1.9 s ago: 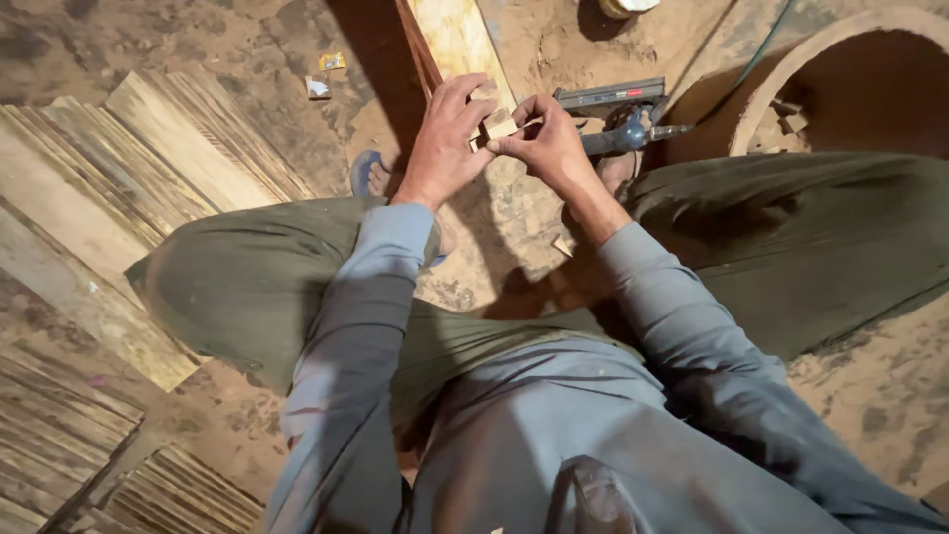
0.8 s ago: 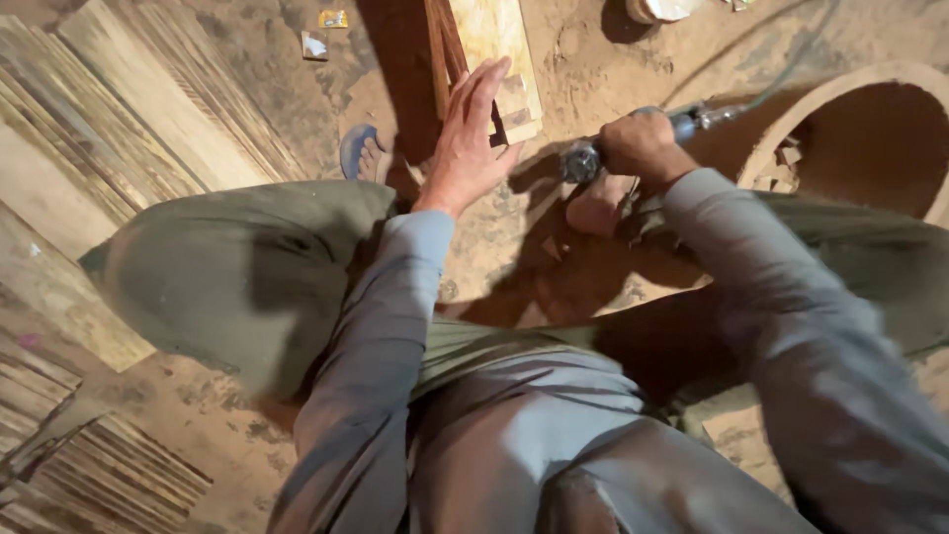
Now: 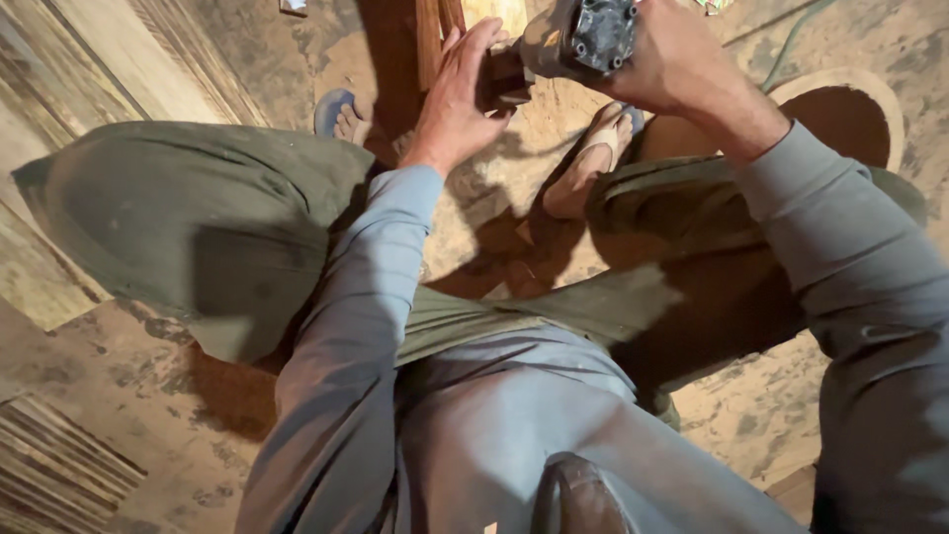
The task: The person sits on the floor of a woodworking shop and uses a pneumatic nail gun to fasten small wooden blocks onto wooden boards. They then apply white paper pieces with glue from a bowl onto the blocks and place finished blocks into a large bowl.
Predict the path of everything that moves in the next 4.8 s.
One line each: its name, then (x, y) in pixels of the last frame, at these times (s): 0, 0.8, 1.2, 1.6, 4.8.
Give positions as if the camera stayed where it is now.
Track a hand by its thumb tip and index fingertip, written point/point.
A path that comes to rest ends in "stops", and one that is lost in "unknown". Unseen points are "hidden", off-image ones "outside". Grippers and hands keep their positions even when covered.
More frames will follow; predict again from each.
blue pneumatic nail gun: (581, 37) (567, 63) (582, 66) (589, 57) (712, 61)
small square wooden block: (509, 71) hidden hidden hidden (537, 22)
right hand: (582, 67)/(599, 20) (590, 98)/(609, 69) (600, 92)/(619, 75) (600, 90)/(616, 67) (736, 84)/(737, 27)

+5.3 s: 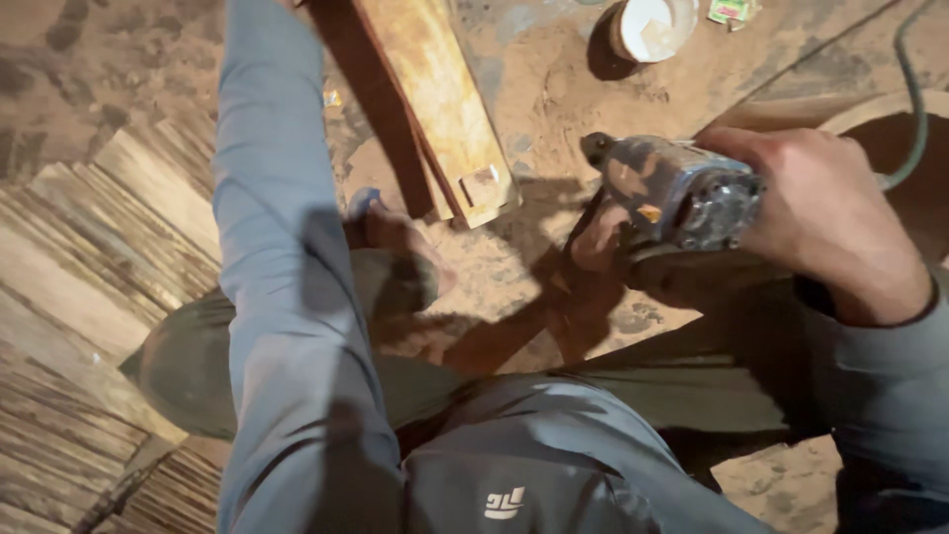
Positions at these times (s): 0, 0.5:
blue pneumatic nail gun: (678, 190) (715, 191)
right hand: (703, 203)/(700, 148) (726, 205)/(725, 141)

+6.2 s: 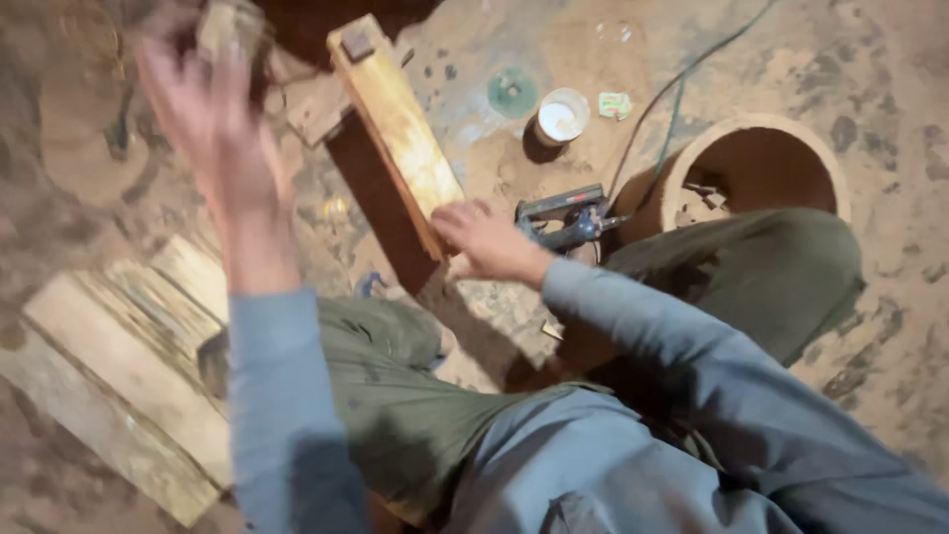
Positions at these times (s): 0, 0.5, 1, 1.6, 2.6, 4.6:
long yellowish wooden board: (400, 131) (651, 13) hidden hidden hidden hidden
short stack of wooden blocks: (230, 33) (217, 116) (263, 205) (302, 280) (372, 292) (346, 289)
left hand: (235, 58)/(196, 36) (219, 122)/(203, 89) (289, 142)/(292, 136) (317, 265)/(312, 269) (402, 281)/(388, 284) (342, 270)/(349, 271)
right hand: (456, 259)/(439, 214) (666, 114)/(669, 97) (831, 172)/(856, 150) (691, 228)/(703, 207) (686, 173)/(716, 167) (690, 170)/(717, 151)

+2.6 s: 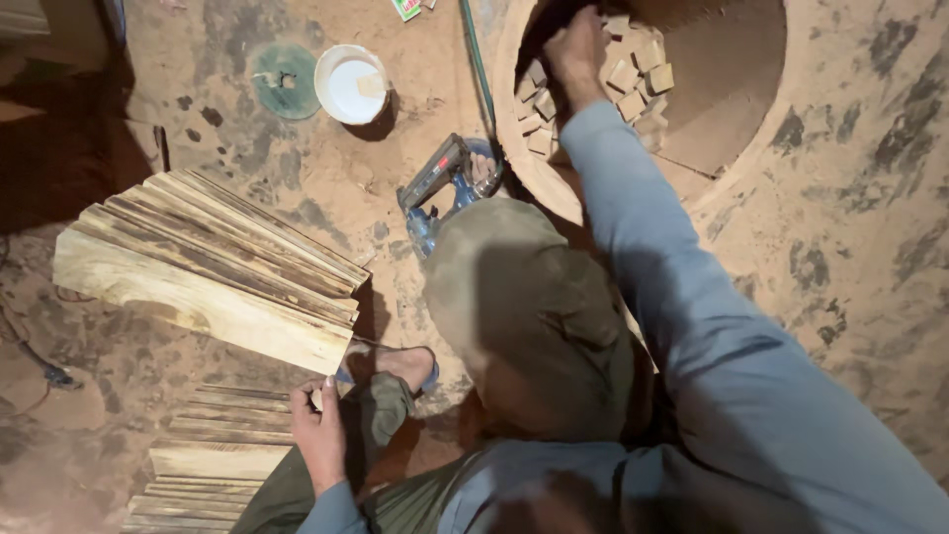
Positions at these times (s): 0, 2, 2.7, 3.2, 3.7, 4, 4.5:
short stack of wooden blocks: (317, 398) (277, 445) (245, 421) (243, 307) (250, 315) stops
pale stack of wooden blocks: hidden hidden hidden hidden (335, 418) (341, 425) (276, 409)
brownish stack of wooden blocks: hidden hidden hidden hidden (321, 416) (341, 422) (309, 380)
left hand: (328, 383)/(322, 388) (246, 463)/(259, 446) (262, 451)/(217, 471) (290, 308)/(221, 322) (322, 407)/(299, 360) (326, 422)/(315, 365) (243, 407)/(230, 387)

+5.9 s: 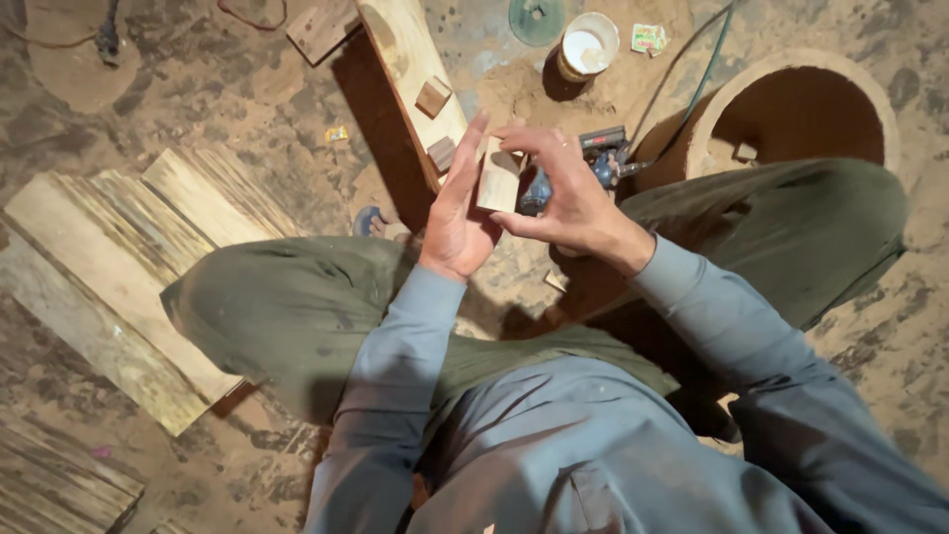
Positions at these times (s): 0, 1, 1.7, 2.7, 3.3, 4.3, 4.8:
pale stack of wooden blocks: (500, 175) (454, 135) (457, 137) (454, 134) (449, 174) (435, 182) (375, 174)
flat wooden glue stick: hidden (593, 48) hidden (629, 38) (494, 222) (500, 181) (577, 138)
left hand: (477, 172)/(486, 111) (444, 142)/(426, 102) (443, 143)/(436, 104) (432, 157)/(436, 93) (429, 227)/(418, 112) (413, 229)/(409, 118) (345, 236)/(303, 115)
right hand: (500, 219)/(508, 147) (608, 49)/(605, 44) (625, 60)/(622, 60) (663, 69)/(654, 53) (557, 256)/(538, 234) (562, 220)/(549, 196) (611, 194)/(600, 180)

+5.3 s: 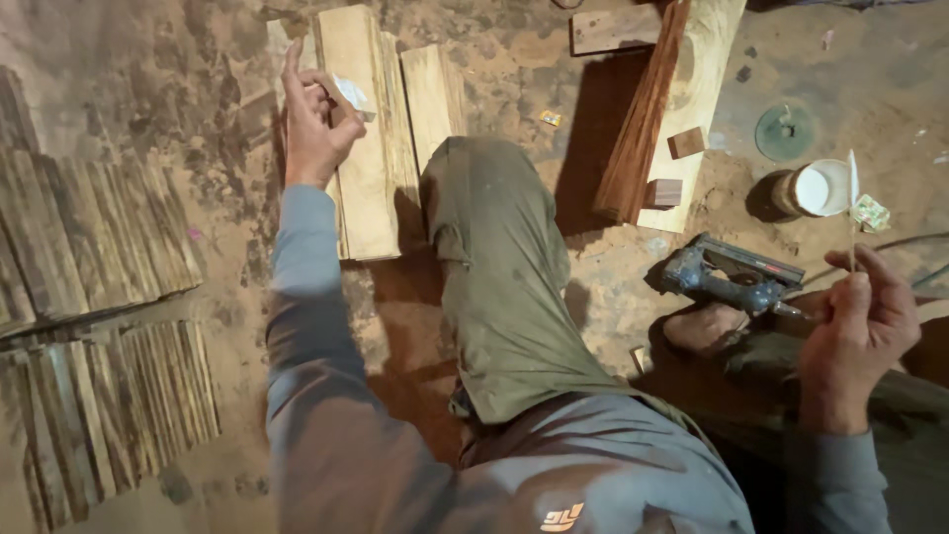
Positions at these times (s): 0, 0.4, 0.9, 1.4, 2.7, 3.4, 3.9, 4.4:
brownish stack of wooden blocks: (663, 193) (663, 193) (663, 193) (659, 200) (753, 209) (744, 192) (658, 121) (376, 174)
flat wooden glue stick: (853, 211) (859, 206) outside outside (773, 225) (754, 239) (814, 219) (873, 200)
left hand: (358, 112)/(292, 36) (349, 124)/(321, 43) (580, 189)/(567, 176) (661, 192)/(659, 182) (728, 219)/(743, 178) (716, 206)/(731, 160) (596, 151)/(619, 97) (396, 184)/(334, 131)
right hand: (860, 275)/(854, 257) (865, 263)/(859, 250) (946, 265)/(945, 243) outside (747, 293)/(784, 252) (735, 309)/(765, 265) (819, 308)/(843, 273) (836, 270)/(852, 239)

